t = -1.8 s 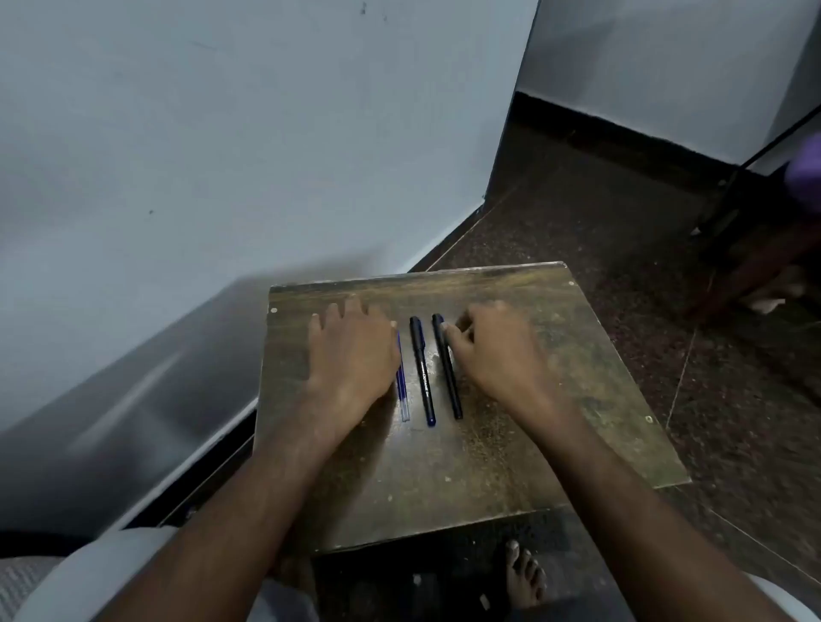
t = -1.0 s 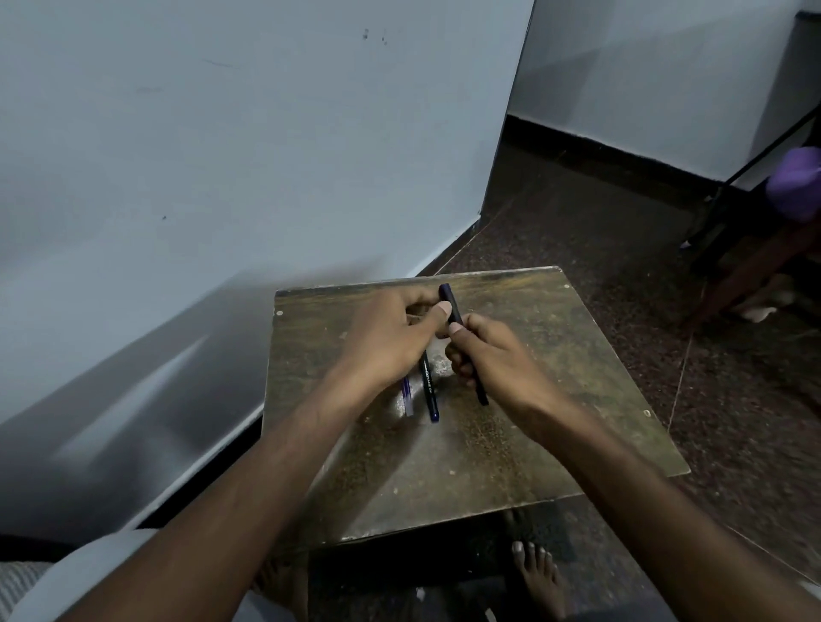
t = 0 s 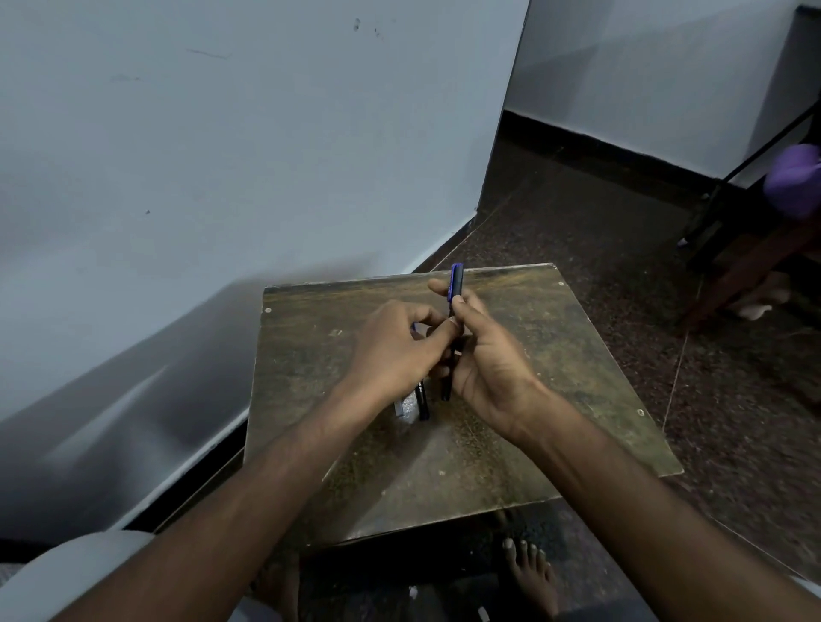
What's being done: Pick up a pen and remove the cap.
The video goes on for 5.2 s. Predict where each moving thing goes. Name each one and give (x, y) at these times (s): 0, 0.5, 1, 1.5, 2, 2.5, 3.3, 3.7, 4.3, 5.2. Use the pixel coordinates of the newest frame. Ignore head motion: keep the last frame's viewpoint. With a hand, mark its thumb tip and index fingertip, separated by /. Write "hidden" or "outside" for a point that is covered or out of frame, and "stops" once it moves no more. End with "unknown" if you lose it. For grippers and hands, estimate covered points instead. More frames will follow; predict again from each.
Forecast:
black pen barrel: (450, 349) (429, 348) (435, 338) (448, 354) (451, 367) (456, 368) (471, 372) (472, 373) (508, 380) (498, 375)
black pen cap with blue clip: (455, 282) (471, 283) (465, 294) (456, 307) (445, 324) stops
black and blue pen tip section: hidden (442, 293) (417, 282) (439, 294) (443, 306) (451, 306) (458, 314) (465, 314) (449, 319) (464, 364)
blue ink refill: hidden hidden hidden hidden hidden hidden hidden hidden (488, 332) (495, 313)
left hand: (459, 315)/(458, 335) (442, 316)/(439, 331) (430, 305)/(429, 299) (432, 288)/(454, 289) (469, 292)/(443, 308) (469, 290)/(456, 315) (474, 320)/(453, 314) (469, 316)/(462, 308) (455, 297)/(430, 299) (459, 318)/(474, 337)
right hand: (448, 299)/(425, 288) (476, 297)/(472, 295) (454, 299)/(446, 321) (446, 347)/(427, 346) (435, 371)/(453, 360) (437, 369)/(456, 359) (443, 376)/(462, 357) (444, 372)/(455, 347) (480, 371)/(484, 351) (478, 336)/(480, 343)

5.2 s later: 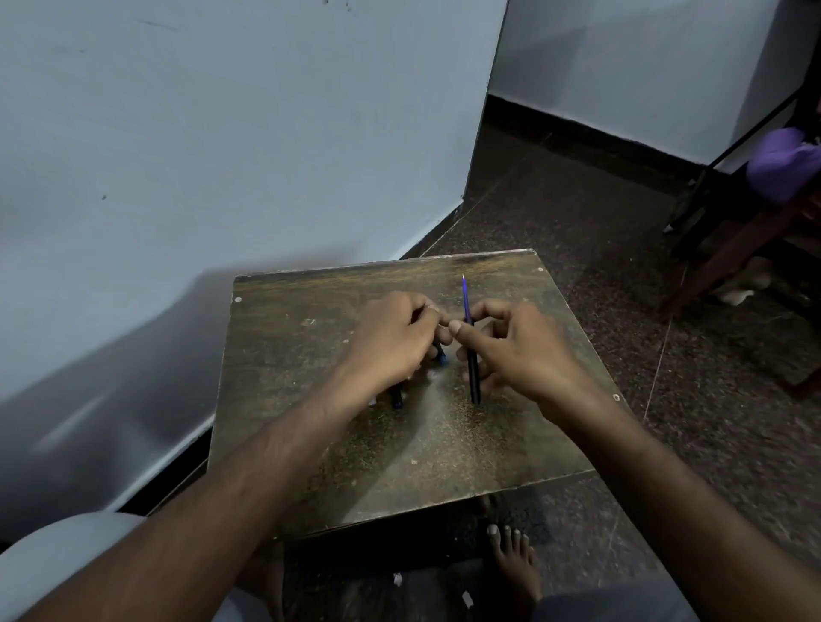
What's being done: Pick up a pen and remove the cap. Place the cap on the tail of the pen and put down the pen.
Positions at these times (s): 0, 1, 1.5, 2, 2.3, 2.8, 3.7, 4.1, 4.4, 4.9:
black pen barrel: (472, 363) (426, 350) (400, 331) (369, 314) (343, 318) (332, 325) (331, 351) (357, 317) (393, 328) (395, 334)
blue ink refill: (466, 299) (491, 262) (501, 323) (490, 330) (481, 337) stops
blue ink refill: hidden hidden hidden hidden (367, 357) (363, 351) (356, 341) (415, 298) (425, 282) (440, 240)
left hand: (432, 305)/(448, 324) (442, 328)/(431, 332) (412, 309)/(399, 313) (382, 290)/(368, 296) (355, 292)/(342, 307) (344, 301)/(327, 315) (334, 327)/(316, 340) (366, 297)/(357, 301) (404, 308)/(399, 310) (407, 316)/(404, 318)
right hand: (450, 323)/(454, 330) (499, 242)/(484, 253) (487, 315)/(509, 320) (424, 321)/(436, 323) (368, 349)/(376, 345) (346, 346)/(349, 336) (356, 347)/(373, 352) (411, 295)/(418, 325) (422, 277)/(431, 272) (423, 263)/(426, 250)

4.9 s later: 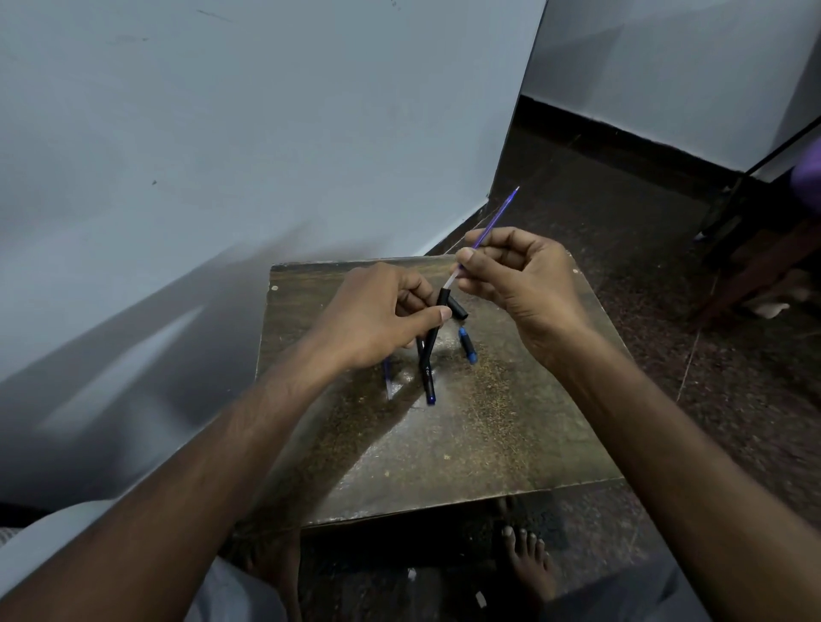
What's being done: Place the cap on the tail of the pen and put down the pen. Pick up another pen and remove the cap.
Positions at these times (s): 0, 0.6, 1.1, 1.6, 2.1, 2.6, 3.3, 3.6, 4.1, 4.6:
black pen barrel: (434, 328) (423, 297) (431, 308) (437, 327) (431, 324) (438, 319) (445, 324) stops
black and blue pen tip section: (468, 345) (468, 345) (470, 273) (501, 224) (484, 243) (465, 263) (461, 274) (462, 276) (468, 266) (467, 272)
blue ink refill: (484, 236) (434, 237) (444, 250) (461, 271) (462, 276) hidden hidden hidden hidden hidden
left hand: (446, 311)/(443, 313) (436, 279)/(429, 274) (443, 293)/(440, 292) (457, 312)/(462, 304) (451, 313)/(454, 302) (454, 304)/(458, 304) (457, 311)/(456, 311) stops
right hand: (465, 259)/(468, 245) (463, 320)/(478, 323) (471, 272)/(471, 272) (502, 226)/(505, 226) (483, 247)/(483, 252) (455, 266)/(465, 271) (465, 256)/(460, 269) (466, 257)/(458, 264) (463, 257)/(467, 267) (471, 251)/(448, 261)

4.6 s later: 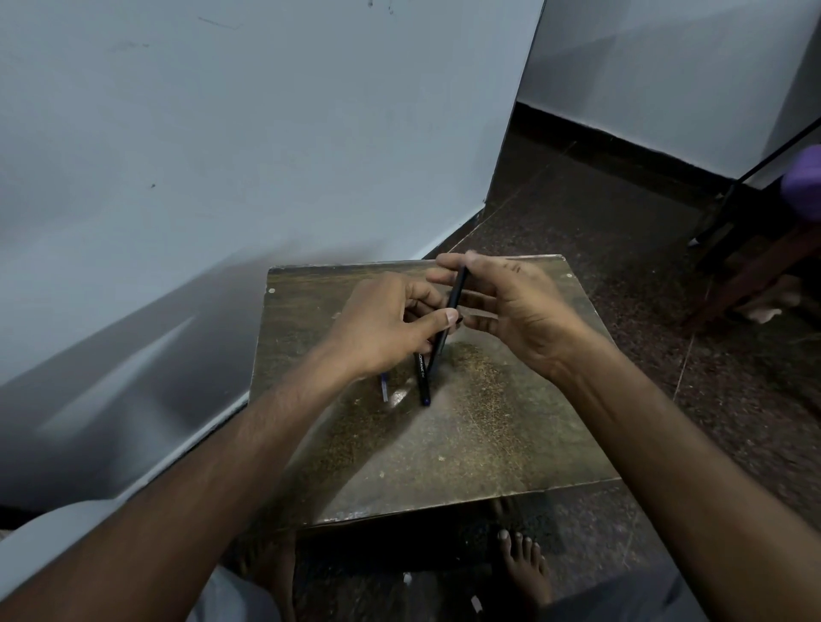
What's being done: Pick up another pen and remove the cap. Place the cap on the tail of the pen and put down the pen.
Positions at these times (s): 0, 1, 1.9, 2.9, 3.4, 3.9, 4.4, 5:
black pen barrel: (444, 331) (425, 322) (431, 330) (436, 318) (466, 357) (469, 367) stops
black pen barrel with blue end: (422, 381) (422, 381) (422, 381) (422, 381) (422, 356) (424, 335) (466, 329) (480, 331)
black pen cap with blue clip: (451, 313) (451, 313) (477, 238) (452, 254) (452, 316) stops
black pen cap with blue clip: hidden hidden hidden hidden (414, 317) (431, 293) (449, 273) (415, 260)
black and blue pen tip section: (460, 276) (444, 266) (453, 279) hidden hidden hidden hidden hidden
left hand: (452, 315)/(453, 315) (440, 302)/(440, 312) (446, 318)/(444, 324) (457, 308)/(444, 310) (442, 334)/(405, 351) (427, 318)/(412, 333) (436, 268)/(438, 274) (411, 245)/(414, 261)
right hand: (465, 255)/(443, 265) (456, 284)/(455, 273) (473, 244)/(482, 215) (443, 270)/(456, 240) (450, 324)/(469, 331) (452, 277)/(457, 302) (454, 288)/(434, 300) (450, 295)/(446, 335)

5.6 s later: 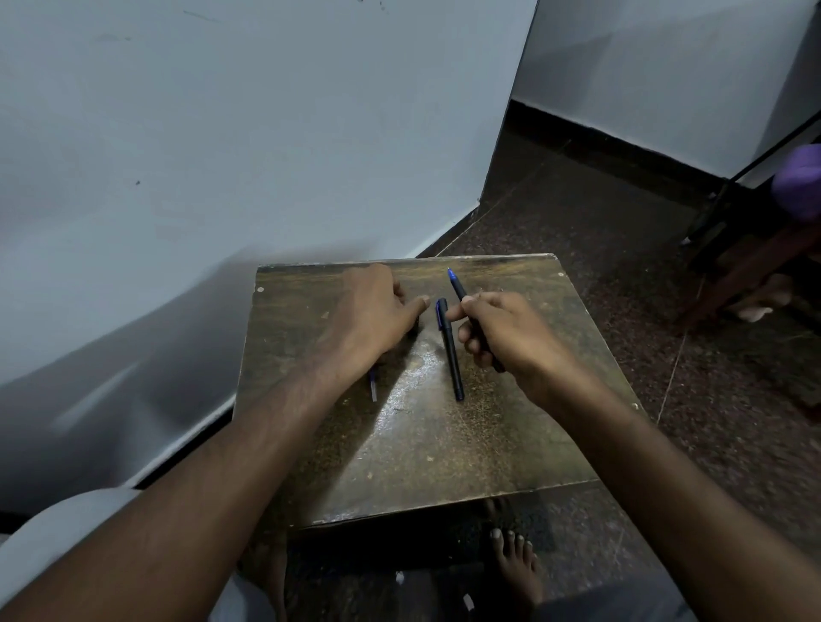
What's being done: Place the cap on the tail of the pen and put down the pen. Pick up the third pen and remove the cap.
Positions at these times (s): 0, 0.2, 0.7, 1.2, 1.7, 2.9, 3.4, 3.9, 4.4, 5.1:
black pen barrel with blue end: (480, 333) (464, 318) (443, 321) (445, 321) (452, 322) (501, 352) (493, 352) (481, 365) (498, 323) hidden
black and blue pen tip section: (457, 285) (448, 269) (437, 264) (438, 270) (446, 267) (418, 288) (433, 334) stops
blue ink refill: hidden hidden hidden hidden hidden (471, 286) (463, 287) (431, 270) (462, 304) (502, 334)
blue ink refill: (373, 382) (373, 382) (373, 382) (373, 382) (373, 382) (373, 382) (373, 382) (373, 382) (373, 382) (377, 359)
left hand: (426, 294)/(408, 306) (431, 263)/(448, 278) (432, 262)/(449, 258) (442, 247)/(463, 258) (441, 258)/(458, 266) (432, 272)/(419, 283) (435, 285)/(428, 292) (420, 251)/(419, 255) (467, 293)/(458, 301) (397, 333)/(352, 333)
right hand: (469, 303)/(449, 322) (460, 301)/(437, 310) (439, 309)/(422, 310) (431, 310)/(433, 308) (432, 310)/(442, 308) (472, 334)/(479, 312) (463, 337)/(471, 315) (452, 350)/(458, 332) (458, 316)/(467, 337) (493, 332)/(525, 344)

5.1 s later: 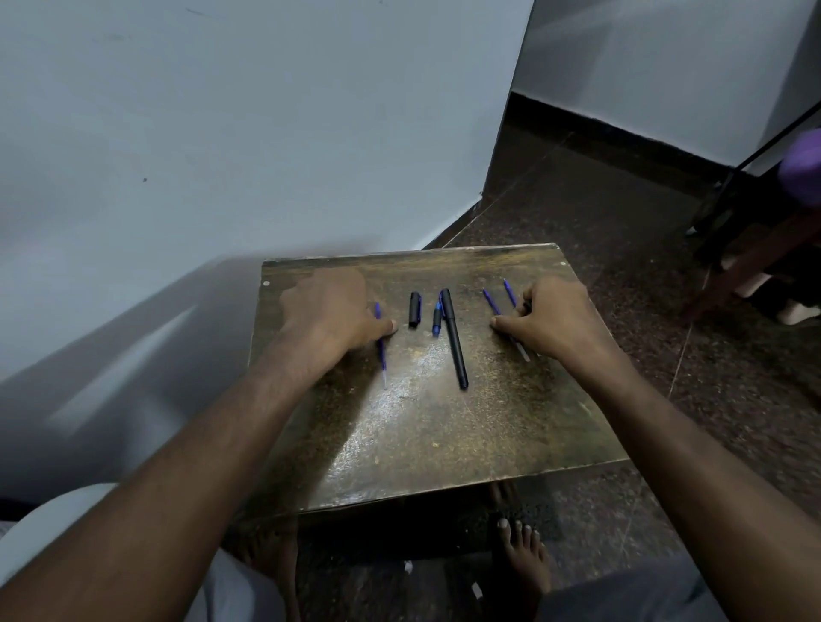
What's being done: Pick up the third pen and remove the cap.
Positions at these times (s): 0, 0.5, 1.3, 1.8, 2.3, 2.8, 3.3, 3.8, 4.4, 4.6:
black pen barrel with blue end: hidden hidden (460, 338) (459, 340) (474, 310) (496, 307) (496, 304) (493, 306) (487, 306) (478, 304)
black and blue pen tip section: (436, 318) (436, 318) (436, 318) (436, 318) (436, 318) (437, 324) (433, 327) (429, 326) (414, 260) (415, 254)
blue ink refill: (381, 344) (381, 345) (408, 248) (416, 255) (456, 249) (490, 244) (493, 239) (484, 244) (468, 256) (453, 274)
left hand: (400, 324)/(356, 325) (392, 321)/(360, 326) (397, 231)/(397, 233) (401, 236)/(404, 237) (447, 274)/(451, 269) (441, 313)/(445, 299) (448, 324)/(421, 321) (427, 332)/(420, 335) (422, 269)/(422, 265) (422, 262)/(418, 257)
right hand: (495, 322)/(527, 333) (499, 325)/(522, 334) (438, 319)/(436, 332) (434, 322)/(432, 333) (455, 287)/(442, 304) (480, 281)/(467, 299) (482, 277)/(468, 295) (476, 281)/(464, 299) (483, 275)/(457, 292) (471, 294)/(451, 299)

